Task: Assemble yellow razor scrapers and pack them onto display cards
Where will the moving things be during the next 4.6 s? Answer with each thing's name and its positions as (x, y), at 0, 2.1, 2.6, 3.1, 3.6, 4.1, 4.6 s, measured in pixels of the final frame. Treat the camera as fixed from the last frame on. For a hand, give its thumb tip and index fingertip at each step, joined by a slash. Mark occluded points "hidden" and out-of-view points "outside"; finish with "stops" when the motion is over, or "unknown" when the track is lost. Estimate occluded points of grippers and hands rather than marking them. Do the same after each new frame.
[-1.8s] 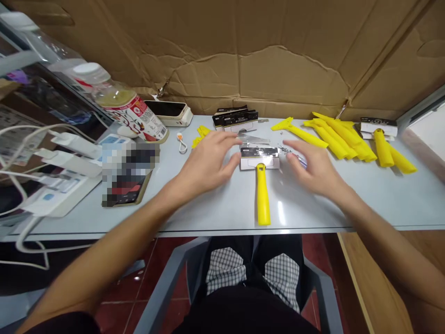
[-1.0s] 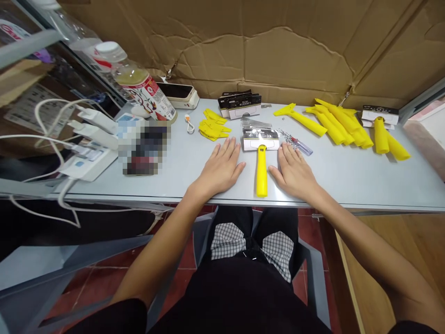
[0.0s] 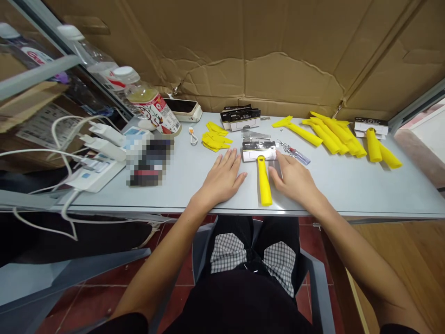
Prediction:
yellow scraper on display card: (263, 173) (371, 129) (360, 127) (376, 139) stops
yellow scraper handle: (299, 131) (299, 131) (299, 131) (299, 131) (299, 131) (294, 129) (265, 165)
right hand: (271, 168)/(273, 153) (370, 128)/(369, 126) (358, 130)/(360, 127) (303, 119)/(296, 121) (303, 133)/(296, 131) (306, 134)/(303, 134) (270, 176)/(267, 171)

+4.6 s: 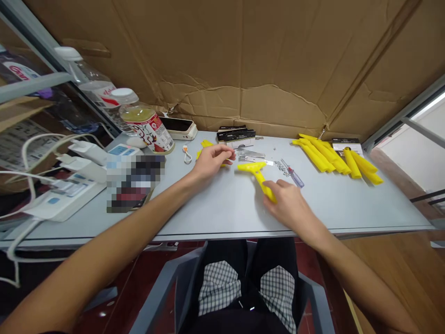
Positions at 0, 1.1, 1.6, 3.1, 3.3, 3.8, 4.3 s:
yellow scraper handle: (263, 184) (260, 191) (260, 191) (257, 198) (256, 192) (247, 189) (245, 192)
left hand: (235, 153)/(234, 154) (227, 146)/(237, 147) (223, 156)/(235, 154) (245, 175)/(242, 170) (250, 166)/(246, 160) (247, 164)/(248, 163) (247, 165)/(247, 164)
right hand: (268, 194)/(264, 190) (320, 154)/(306, 153) (317, 165)/(295, 168) (255, 172)/(263, 171) (257, 165)/(264, 164) (268, 161)/(264, 160) (269, 163)/(262, 159)

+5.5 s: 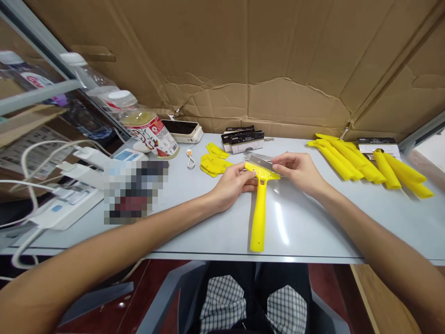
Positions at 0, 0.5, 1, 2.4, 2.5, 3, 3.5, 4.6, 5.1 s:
yellow scraper handle: (260, 207) (259, 214) (258, 218) (264, 213) (264, 214) (269, 214) stops
steel razor blade: (261, 162) (256, 169) (257, 171) (260, 170) (260, 171) (260, 172) (260, 169) (262, 168) (270, 169)
yellow clamp plate: hidden hidden hidden hidden hidden hidden hidden (231, 150) (255, 169)
left hand: (262, 173)/(261, 170) (263, 177)/(257, 177) (260, 171)/(255, 179) (248, 172)/(250, 170) (248, 172)/(249, 167) (249, 175)/(248, 168) (216, 165)/(220, 162) (230, 155)/(228, 138) (250, 166)/(244, 155)
right hand: (270, 167)/(270, 164) (264, 175)/(267, 171) (264, 177)/(264, 173) (271, 173)/(273, 163) (271, 174)/(273, 162) (273, 175)/(275, 162) stops

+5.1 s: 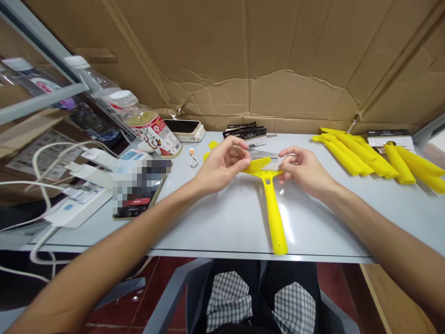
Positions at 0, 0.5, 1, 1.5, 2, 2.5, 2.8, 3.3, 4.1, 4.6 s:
steel razor blade: (273, 165) (270, 162) (265, 159) (261, 159) (260, 161) (263, 159) stops
yellow clamp plate: (257, 165) (266, 172) (263, 166) (260, 166) (260, 168) (263, 166) (263, 167) stops
left hand: (253, 162)/(246, 151) (260, 167)/(263, 164) (267, 166)/(258, 159) (263, 167)/(252, 155) (264, 168)/(252, 156) (255, 166)/(253, 168) (253, 163)/(254, 166) (251, 166)/(255, 169) (251, 167)/(254, 169) (253, 168)/(254, 173)
right hand: (279, 169)/(280, 157) (277, 171)/(278, 159) (278, 166)/(281, 155) (273, 161)/(277, 160) (271, 165)/(278, 154) (274, 164)/(282, 153) (275, 164)/(283, 153) (275, 165)/(282, 153) stops

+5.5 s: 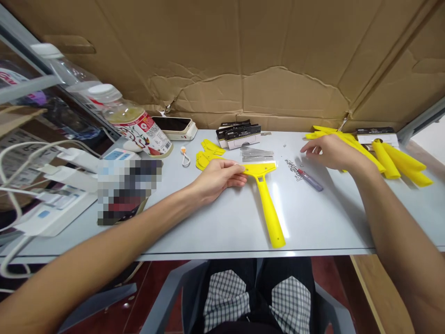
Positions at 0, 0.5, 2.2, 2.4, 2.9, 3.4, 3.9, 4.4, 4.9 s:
yellow scraper handle: (268, 202) (268, 203) (268, 203) (268, 203) (269, 203) (269, 204) (277, 221) stops
steel razor blade: (259, 162) (259, 162) (260, 164) (260, 164) (260, 163) (260, 164) (257, 173) stops
yellow clamp plate: (259, 170) (258, 170) (260, 170) (260, 170) (260, 171) (260, 170) (268, 179) stops
small metal screw: hidden hidden hidden hidden hidden (294, 158) (260, 176) (258, 177) (255, 173)
left hand: (245, 168)/(247, 171) (246, 169)/(247, 172) (246, 169)/(248, 173) (246, 169)/(247, 173) (247, 169)/(248, 173) (247, 169)/(248, 173) (260, 177)/(257, 184) stops
right hand: (310, 154)/(303, 155) (298, 173)/(301, 171) unknown

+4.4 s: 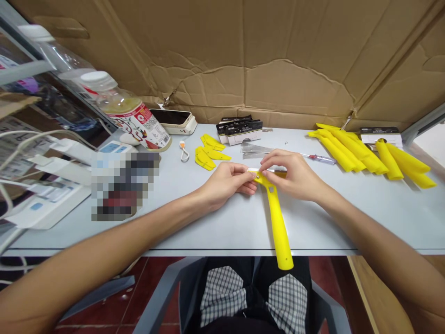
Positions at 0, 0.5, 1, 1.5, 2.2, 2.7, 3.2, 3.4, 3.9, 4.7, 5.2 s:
yellow scraper handle: (277, 220) (277, 220) (271, 205) (248, 198) (241, 199) (241, 198) (234, 197) (229, 193) (231, 193) (230, 195) (230, 197)
steel razor blade: (256, 170) (256, 170) (264, 160) (263, 153) (263, 156) (263, 156) (263, 155) (263, 154) (261, 153) stops
yellow clamp plate: (268, 177) (267, 178) (263, 168) (263, 160) (261, 163) (261, 162) (263, 161) (259, 162) stops
small metal screw: (259, 174) (256, 170) (253, 167) hidden hidden hidden hidden (251, 154) (250, 155) (249, 157) (250, 159)
left hand: (260, 174)/(258, 182) (260, 173)/(258, 181) (253, 165)/(253, 169) (263, 177)/(256, 156) (256, 184)/(257, 160) (256, 185)/(259, 165) (260, 182)/(264, 174) (253, 179)/(251, 181) (252, 182)/(247, 184) (258, 184)/(247, 184) (256, 187)/(247, 187)
right hand: (267, 173)/(259, 177) (276, 174)/(257, 179) (270, 168)/(267, 158) (268, 164)/(272, 152) (265, 166)/(270, 154) (265, 165)/(270, 154) (267, 147)/(272, 151) (288, 127)/(290, 137) (306, 163)/(300, 163) (274, 170)/(274, 172) (272, 168)/(273, 165)

